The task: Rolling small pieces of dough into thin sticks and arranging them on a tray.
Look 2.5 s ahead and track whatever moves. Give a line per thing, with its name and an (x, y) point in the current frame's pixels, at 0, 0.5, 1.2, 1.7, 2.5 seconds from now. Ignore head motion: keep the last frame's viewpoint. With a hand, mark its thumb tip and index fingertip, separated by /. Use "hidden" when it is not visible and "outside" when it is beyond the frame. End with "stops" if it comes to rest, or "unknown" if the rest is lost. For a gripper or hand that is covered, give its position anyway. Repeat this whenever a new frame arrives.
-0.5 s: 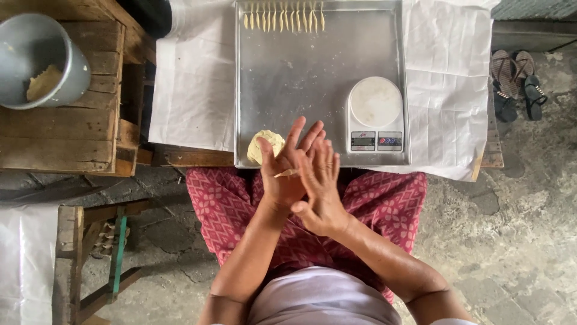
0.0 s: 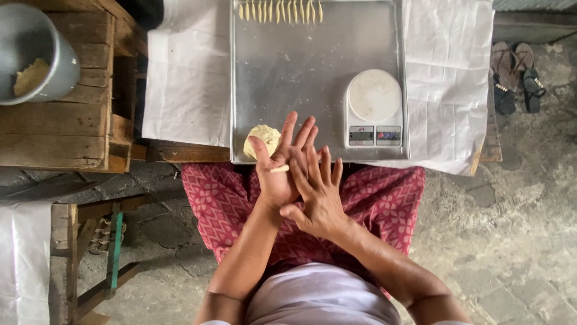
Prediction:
small rolled dough stick: (281, 169) (290, 196) (311, 159) (316, 99) (321, 96)
left hand: (246, 140)/(295, 112) (246, 137)/(295, 113) (248, 142)/(277, 130) (255, 143)/(254, 134) (266, 146)/(261, 138)
right hand: (280, 214)/(292, 161) (296, 186)/(290, 166) (320, 164)/(320, 159) (334, 87)/(334, 85) (329, 98)/(328, 99)

